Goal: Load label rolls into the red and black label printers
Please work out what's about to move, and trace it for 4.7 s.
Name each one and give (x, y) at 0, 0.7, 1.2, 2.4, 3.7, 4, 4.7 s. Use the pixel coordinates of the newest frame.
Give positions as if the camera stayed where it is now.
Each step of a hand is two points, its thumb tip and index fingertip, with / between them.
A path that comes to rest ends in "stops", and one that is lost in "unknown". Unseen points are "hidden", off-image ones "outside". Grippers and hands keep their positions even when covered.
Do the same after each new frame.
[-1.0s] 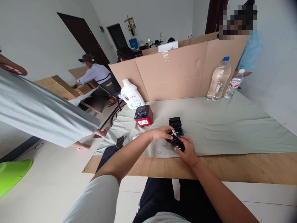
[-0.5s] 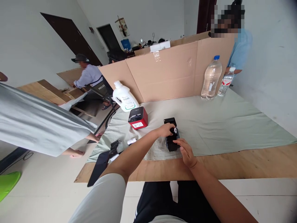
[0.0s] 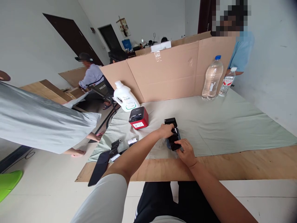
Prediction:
black label printer: (172, 132) (172, 132) (171, 134) (171, 140) (212, 110) stops
left hand: (172, 133)/(173, 129) (173, 134)/(174, 132) (164, 122)/(168, 118) (165, 139)/(167, 133) (175, 147)/(174, 138) (149, 132)/(147, 128) (136, 119)/(136, 114)
right hand: (179, 146)/(175, 144) (178, 147)/(174, 143) (179, 148)/(174, 144) (170, 148)/(176, 134) (186, 123)/(190, 115) (166, 129)/(167, 122) (144, 117)/(145, 113)

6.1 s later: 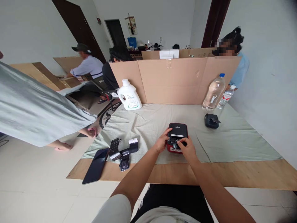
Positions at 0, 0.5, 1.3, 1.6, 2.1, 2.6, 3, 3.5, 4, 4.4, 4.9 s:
black patterned label roll: hidden hidden (178, 137) (178, 137) (177, 139) (179, 139) (149, 144) (124, 147) stops
black patterned label roll: (115, 148) (115, 148) (115, 148) (115, 148) (115, 148) (115, 148) (115, 148) (115, 148) (141, 149) (172, 151) (177, 138)
left hand: (169, 139)/(173, 129) (168, 140)/(174, 131) (171, 131)/(172, 126) (171, 127)/(168, 123) (174, 128)/(176, 128) (181, 136)/(181, 132) (151, 135)/(154, 132) (125, 137)/(126, 133) unknown
right hand: (179, 141)/(179, 143) (180, 143)/(180, 143) (189, 145)/(188, 139) (185, 147)/(187, 140) (180, 149)/(187, 140) (181, 149)/(187, 140) (181, 149)/(188, 141) (181, 149)/(187, 141) (186, 148)/(190, 140) (176, 157)/(178, 141) (183, 149)/(177, 144)

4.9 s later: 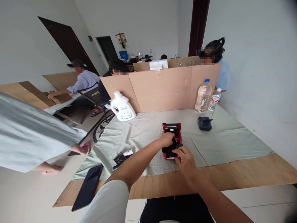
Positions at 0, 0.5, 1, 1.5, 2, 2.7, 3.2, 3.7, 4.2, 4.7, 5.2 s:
red label printer with black lid: (173, 141) (173, 141) (171, 142) (172, 143) (172, 144) (170, 142) (137, 126) stops
left hand: (172, 143)/(175, 139) (173, 143)/(174, 140) (164, 127)/(165, 122) (164, 143)/(167, 138) (166, 150)/(167, 142) (162, 145)/(160, 137) (131, 126)/(130, 123) (133, 134)/(125, 132) (175, 164)/(176, 154) (174, 166)/(175, 155) (174, 167)/(175, 155)
right hand: (179, 156)/(172, 152) (177, 154)/(171, 149) (175, 156)/(170, 151) (175, 156)/(174, 151) (177, 154)/(179, 142) (174, 152)/(177, 139) (141, 132)/(143, 122) (166, 125)/(167, 118) (199, 127)/(208, 122) (192, 123)/(203, 118) (194, 126)/(202, 121)

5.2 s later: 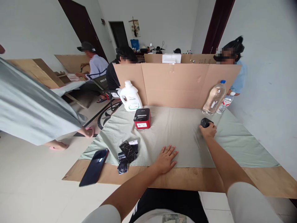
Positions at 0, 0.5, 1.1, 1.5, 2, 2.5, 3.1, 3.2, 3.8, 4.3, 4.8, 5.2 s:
black label printer: (206, 124) (177, 139) stops
left hand: (176, 163)/(178, 152) (170, 142)/(172, 138) (169, 139)/(170, 133) (170, 140)/(173, 131) (171, 140)/(173, 131) (170, 141)/(173, 131) (169, 141)/(172, 131) (169, 141)/(172, 132) (174, 136)/(176, 134) (177, 139)/(178, 136) (178, 140)/(179, 136) (178, 137)/(180, 132)
right hand: (200, 127)/(209, 123) (171, 144)/(178, 138) (172, 150)/(175, 141) (172, 149)/(175, 141) (170, 148)/(175, 137) (171, 148)/(177, 142) (171, 149)/(177, 137) (171, 148)/(178, 135) (183, 144)/(183, 140) (185, 144)/(183, 141) (180, 146)/(182, 138) (179, 147)/(182, 137)

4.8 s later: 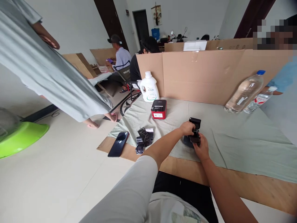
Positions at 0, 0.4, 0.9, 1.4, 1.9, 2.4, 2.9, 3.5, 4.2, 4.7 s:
black patterned label roll: (195, 134) (194, 136) (153, 141) (151, 137) stops
white label roll with short dark strip: (150, 133) (150, 133) (149, 131) (149, 130) (167, 128) (194, 132) (194, 135) (193, 132) hidden hidden
left hand: (192, 134)/(194, 130) (193, 131)/(196, 127) (154, 137)/(156, 135) (148, 132)/(152, 128) (166, 128)/(168, 123) (192, 131)/(196, 129) (191, 132)/(194, 132) (190, 121)/(191, 119) (190, 138)/(191, 131) (189, 138)/(191, 132)
right hand: (194, 140)/(198, 133) (193, 141)/(197, 132) (192, 139)/(197, 132) (192, 139)/(197, 131) (192, 140)/(197, 132) (193, 141)/(191, 138) (191, 141)/(191, 137) (189, 143)/(192, 137) (190, 142)/(195, 134) (190, 142)/(195, 133)

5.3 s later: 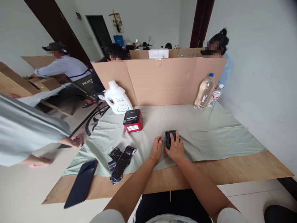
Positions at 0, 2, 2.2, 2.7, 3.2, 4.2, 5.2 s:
black label printer: (171, 138) (203, 118) stops
red label printer with black lid: (133, 121) (151, 123) (165, 133) (170, 138) stops
black patterned label roll: hidden hidden hidden hidden hidden (170, 141) (164, 134)
left hand: (160, 141)/(162, 136) (142, 129)/(142, 124) (157, 138)/(157, 132) (162, 142)/(159, 137) (161, 141)/(163, 130) (164, 132)/(165, 127) (162, 134)/(163, 129)
right hand: (167, 145)/(171, 133) (158, 137)/(159, 124) (174, 149)/(175, 134) (182, 145)/(183, 136) (174, 145)/(178, 135) (176, 146)/(180, 136) (177, 145)/(180, 136)

